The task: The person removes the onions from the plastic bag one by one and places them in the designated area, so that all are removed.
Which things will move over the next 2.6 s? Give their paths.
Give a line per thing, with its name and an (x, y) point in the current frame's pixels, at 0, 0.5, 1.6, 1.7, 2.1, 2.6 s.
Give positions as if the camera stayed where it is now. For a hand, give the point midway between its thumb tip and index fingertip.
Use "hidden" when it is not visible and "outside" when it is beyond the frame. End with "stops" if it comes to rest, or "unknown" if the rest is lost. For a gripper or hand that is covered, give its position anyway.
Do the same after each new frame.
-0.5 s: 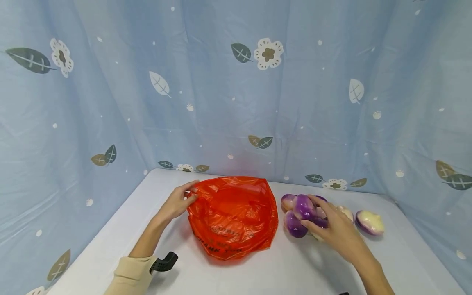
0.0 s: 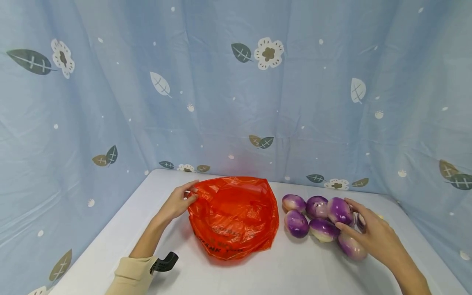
purple and white onion: (340, 211) (363, 217) (382, 244) stops
right hand: (342, 214) (368, 219) (387, 244) stops

